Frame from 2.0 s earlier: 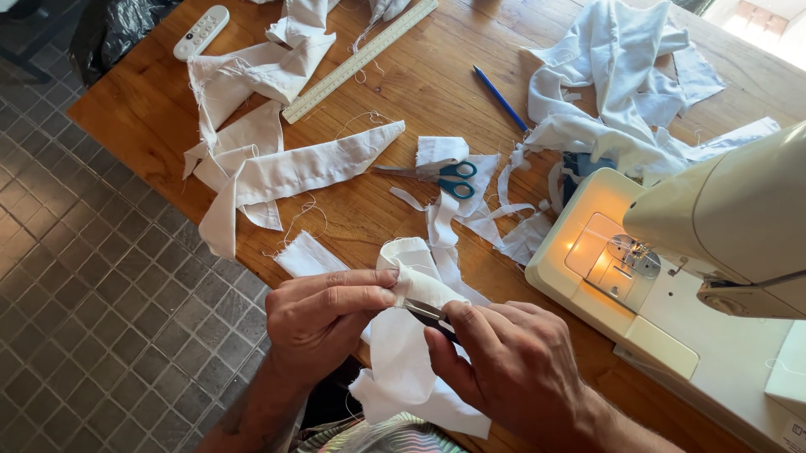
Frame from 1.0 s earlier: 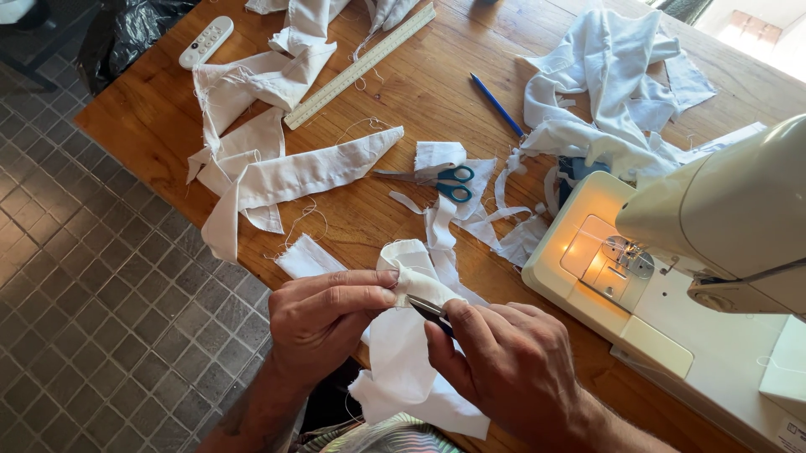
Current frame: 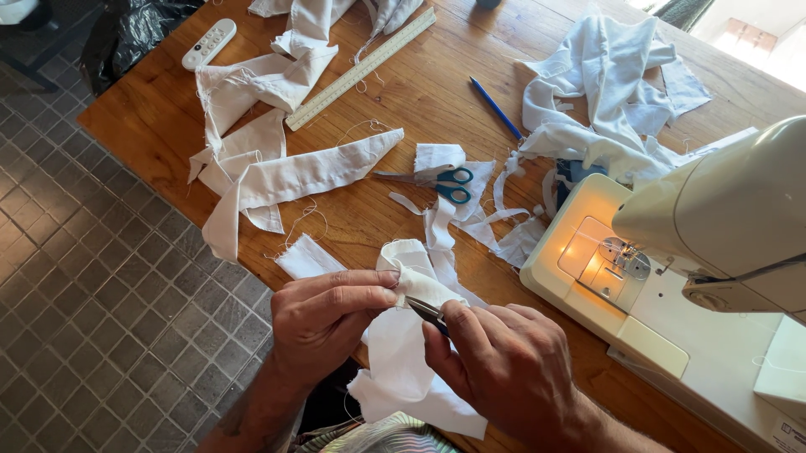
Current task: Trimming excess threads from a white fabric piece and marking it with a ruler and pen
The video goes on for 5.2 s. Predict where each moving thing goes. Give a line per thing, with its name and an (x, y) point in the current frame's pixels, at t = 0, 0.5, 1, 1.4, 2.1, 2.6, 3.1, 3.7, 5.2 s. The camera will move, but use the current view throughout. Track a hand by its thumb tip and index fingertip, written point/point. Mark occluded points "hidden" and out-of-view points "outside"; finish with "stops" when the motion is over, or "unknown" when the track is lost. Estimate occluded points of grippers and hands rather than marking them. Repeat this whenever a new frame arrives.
large white fabric piece: (405, 346) (405, 366) (401, 370) (407, 360) (416, 364) (416, 364) (415, 370) (415, 360) (418, 364)
dark blue thread snips: (432, 316) (456, 321) (445, 320) (467, 311) (472, 305) (471, 311) (483, 282) (492, 302) (490, 289)
left hand: (387, 300)/(392, 298) (409, 302)/(404, 303) (413, 312)/(411, 314) (418, 312)/(421, 268) (414, 298)/(414, 299) (428, 300)/(427, 303) (429, 308)/(423, 312) (436, 289)/(433, 293) (436, 302)/(436, 282)
right hand: (424, 324)/(451, 323) (409, 336)/(439, 284) (443, 317)/(440, 313) (435, 317)/(441, 322) (448, 301)/(468, 331) (440, 307)/(443, 297) (460, 300)/(458, 304) (453, 296)/(460, 280) (449, 297)/(457, 270)

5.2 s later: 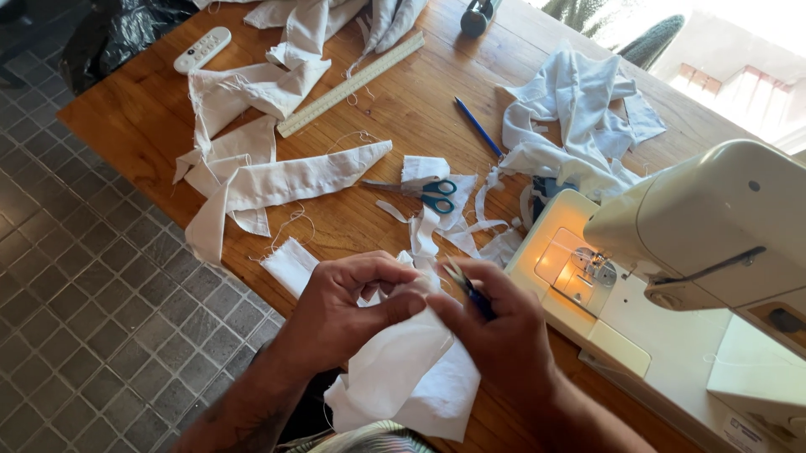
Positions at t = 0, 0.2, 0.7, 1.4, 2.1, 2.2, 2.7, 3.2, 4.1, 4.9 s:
large white fabric piece: (403, 362) (408, 358) (406, 344) (402, 330) (368, 340) (375, 346) (389, 327) (379, 310) (386, 318) (401, 332)
dark blue thread snips: (472, 292) (498, 287) (498, 291) (397, 410) (452, 302) (451, 296) (451, 267) (449, 299) (442, 291) (473, 282)
left hand: (422, 303)/(423, 284) (415, 308)/(423, 281) (406, 288)/(431, 279) (404, 322)/(404, 298) (385, 304)/(402, 267) (399, 325)/(400, 302) (410, 291)/(421, 277) (401, 271)/(400, 282) (408, 282)/(408, 290) (425, 303)/(414, 324)
right hand: (434, 299)/(442, 273) (462, 289)/(462, 296) (462, 293)/(461, 296) (376, 382)/(380, 354) (416, 299)/(420, 294) (423, 293)/(425, 293) (435, 276)/(438, 291) (439, 306)/(442, 304) (436, 295)/(438, 308) (441, 287)/(447, 300)

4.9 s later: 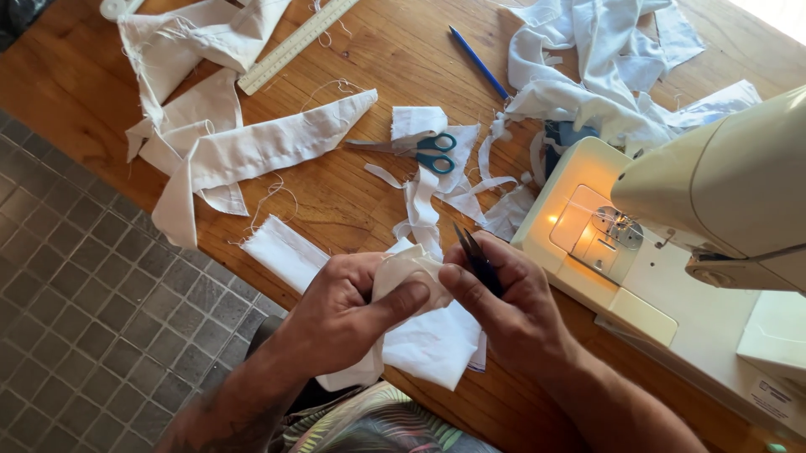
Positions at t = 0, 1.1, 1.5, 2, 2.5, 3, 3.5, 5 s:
large white fabric piece: (401, 325) (374, 316) (379, 320) (373, 303) (374, 311) (388, 299) (388, 295) (289, 354)
dark blue thread snips: (480, 263) (430, 310) (424, 293) (404, 309) (456, 311) (448, 366) (456, 331) (317, 281)
left hand: (425, 291)/(415, 314) (387, 283)/(386, 294) (389, 288)/(388, 286) (349, 294)/(342, 302) (364, 305)/(360, 294) (375, 328)/(384, 317) (398, 332)/(381, 330) (214, 325)/(237, 311)
right hand: (444, 272)/(451, 283) (425, 328)/(436, 332) (425, 309)/(445, 324) (411, 323)/(444, 352) (404, 328)/(419, 271) (426, 335)/(419, 315) (417, 325)/(415, 304) (286, 321)/(252, 303)

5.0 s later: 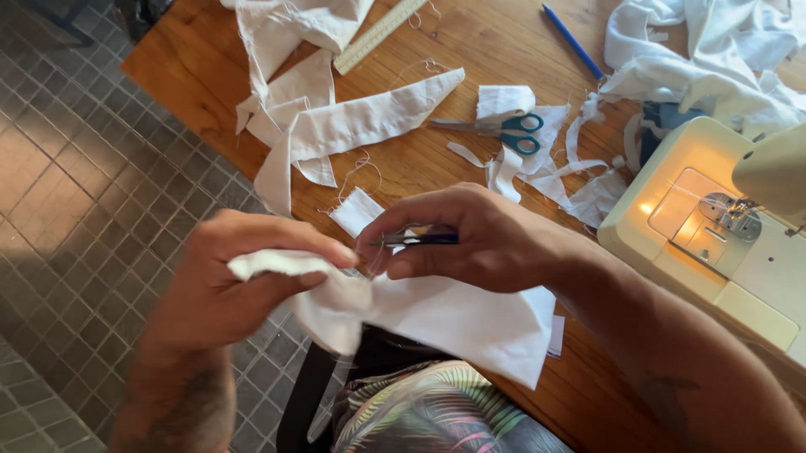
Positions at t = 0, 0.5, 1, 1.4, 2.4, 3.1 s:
large white fabric piece: (390, 302) (237, 279) (179, 238) (287, 189) (380, 195) (335, 148)
dark blue thread snips: (419, 238) (329, 217) (344, 219) (504, 201) (609, 34) (692, 220)
right hand: (393, 270)/(359, 253) (289, 270)/(241, 230) (294, 285)/(348, 259) (456, 242)/(461, 221) (539, 66)/(546, 52) (641, 220)/(651, 222)

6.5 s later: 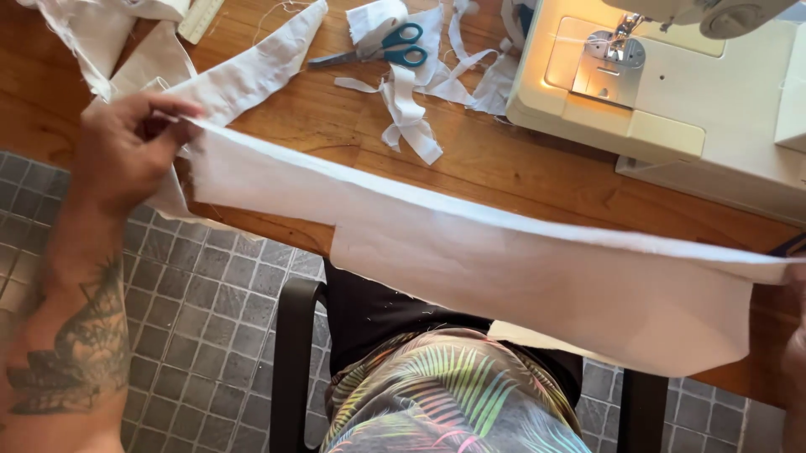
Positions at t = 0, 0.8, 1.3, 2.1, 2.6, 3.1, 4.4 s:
large white fabric piece: (485, 264) (412, 225) (412, 225) (412, 225) (412, 225) (416, 225) (448, 202)
cream plastic ruler: (201, 18) outside (315, 62) (585, 253) (658, 273) (608, 323) (616, 273)
left hand: (198, 124)/(198, 111) outside (421, 197)/(417, 195) (462, 271)/(457, 263) (564, 326)/(538, 328) (477, 193)/(459, 191) (448, 22)/(459, 22)

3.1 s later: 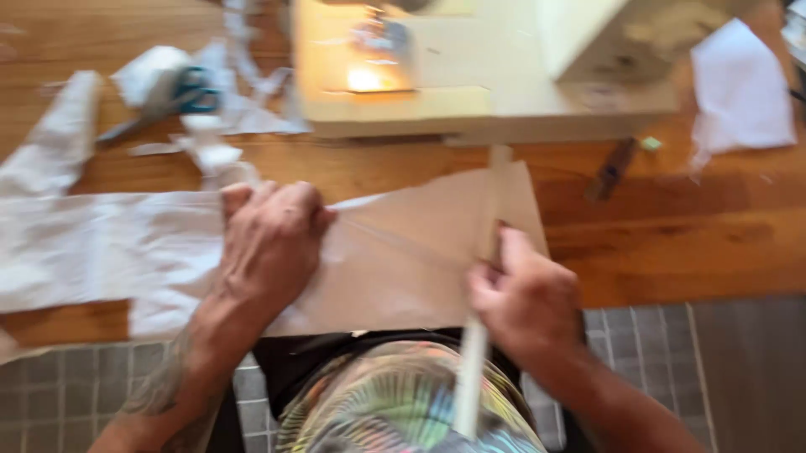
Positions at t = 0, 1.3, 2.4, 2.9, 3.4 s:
large white fabric piece: (296, 258) (273, 239) stops
cream plastic ruler: (485, 289) (449, 251) (455, 259) (456, 250) (455, 246)
blue pen: hidden hidden (496, 244) (495, 249) (500, 273)
left hand: (327, 210)/(307, 216) (200, 60)/(215, 57) (430, 260)/(442, 217) (429, 260)/(429, 212) (429, 260)/(428, 209)
right hand: (482, 264)/(497, 230) (433, 269)/(456, 216) (464, 226)/(464, 212) (466, 228)/(467, 221) (466, 249)/(472, 245)

